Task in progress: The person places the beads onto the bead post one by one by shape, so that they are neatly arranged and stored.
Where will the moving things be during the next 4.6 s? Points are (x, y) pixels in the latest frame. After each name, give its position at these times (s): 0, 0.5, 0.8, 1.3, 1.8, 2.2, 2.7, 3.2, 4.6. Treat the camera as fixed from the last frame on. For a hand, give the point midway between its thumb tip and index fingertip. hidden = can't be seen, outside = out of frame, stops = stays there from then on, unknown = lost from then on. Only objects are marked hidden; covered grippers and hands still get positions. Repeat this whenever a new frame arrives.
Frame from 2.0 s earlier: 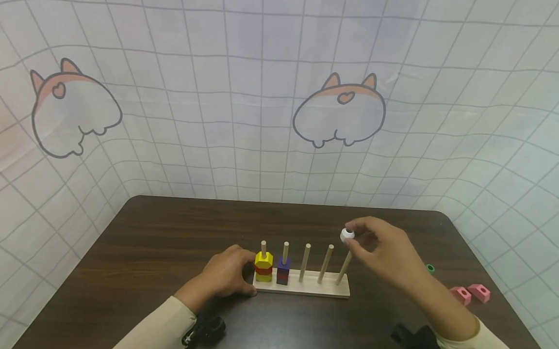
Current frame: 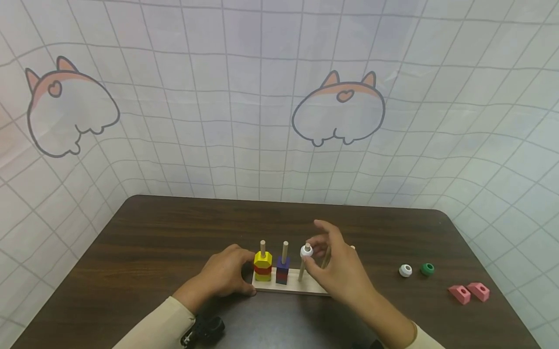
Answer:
white round bead: (307, 252) (304, 261) (303, 268) (301, 274) (300, 277) stops
right hand: (309, 238) (314, 242) (313, 248) (311, 253) (308, 256) (312, 268) (328, 288) (360, 288) (388, 266)

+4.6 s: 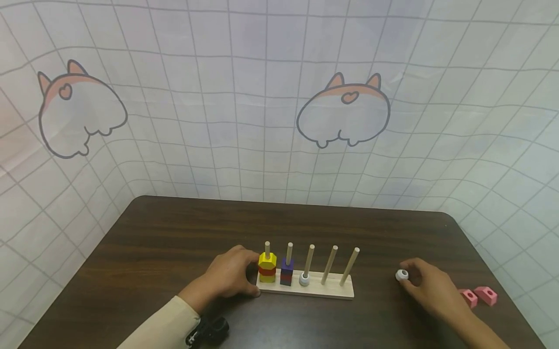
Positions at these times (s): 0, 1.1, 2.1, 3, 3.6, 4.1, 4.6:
white round bead: (402, 275) (380, 255) (366, 242) (344, 243) (328, 241) (315, 241) (311, 247)
right hand: (393, 268) (374, 251) (360, 241) (341, 242) (325, 241) (314, 241) (310, 240)

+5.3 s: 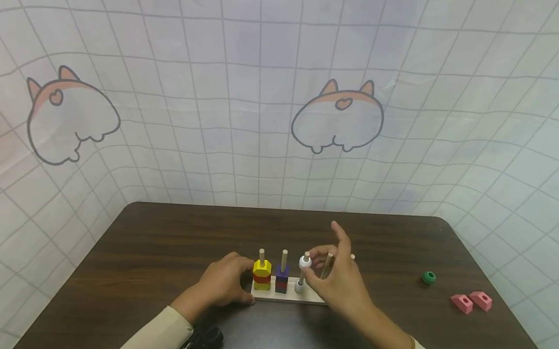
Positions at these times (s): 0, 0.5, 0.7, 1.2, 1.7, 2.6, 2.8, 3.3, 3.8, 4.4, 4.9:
white round bead: (305, 262) (302, 277) stops
green round bead: (428, 277) (428, 277) (428, 277) (428, 277) (428, 277) (428, 277) (428, 277) (428, 277) (428, 276) (412, 276) (385, 271)
right hand: (316, 245) (312, 256) (311, 258) (314, 274) (331, 298) (393, 277) (403, 274) (415, 270) (417, 268) (402, 266) (377, 265)

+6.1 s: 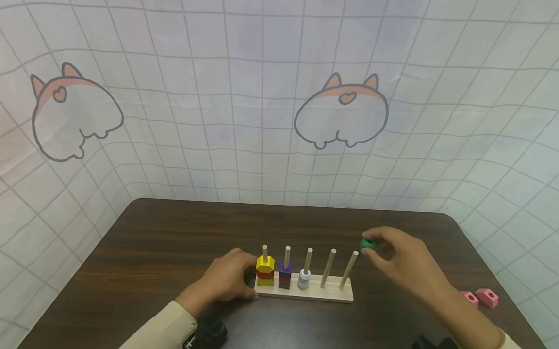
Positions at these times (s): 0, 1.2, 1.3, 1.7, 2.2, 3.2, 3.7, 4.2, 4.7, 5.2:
green round bead: (368, 245) (337, 242) (333, 243) (323, 243) (314, 243) (308, 260) (307, 268) stops
right hand: (360, 243) (329, 242) (327, 242) (317, 243) (309, 243) (313, 243) (313, 249) (316, 272) (336, 296) (379, 294)

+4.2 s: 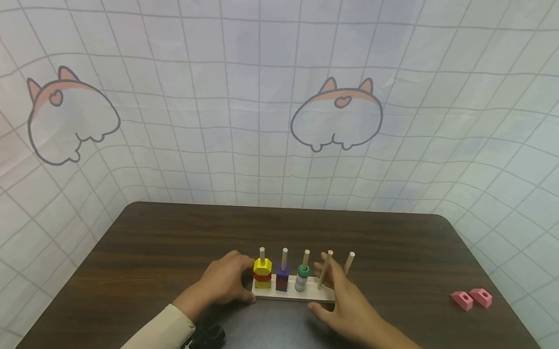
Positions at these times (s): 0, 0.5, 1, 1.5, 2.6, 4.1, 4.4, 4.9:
pink trapezoid bead: (462, 300) (462, 300) (462, 300) (462, 300) (462, 300) (412, 288) (392, 284) (368, 274)
right hand: (313, 274) (333, 297) (376, 295) (414, 283) (441, 284) (405, 284) (386, 282) (364, 271)

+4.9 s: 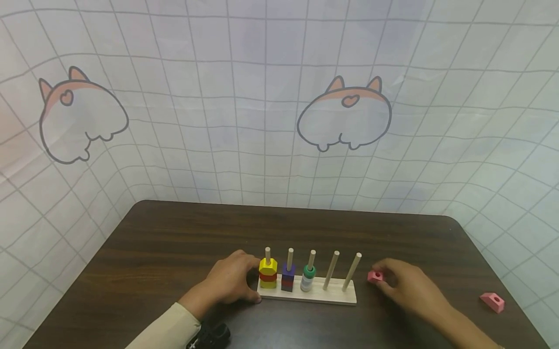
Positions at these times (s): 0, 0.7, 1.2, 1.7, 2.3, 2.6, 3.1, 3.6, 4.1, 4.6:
pink trapezoid bead: (375, 276) (374, 248) (363, 238) (343, 244) (335, 254) (333, 262) (328, 274) (326, 285) stops
right hand: (370, 273) (371, 246) (360, 237) (343, 243) (333, 250) (333, 254) (328, 269) (324, 282) (332, 280) (371, 277)

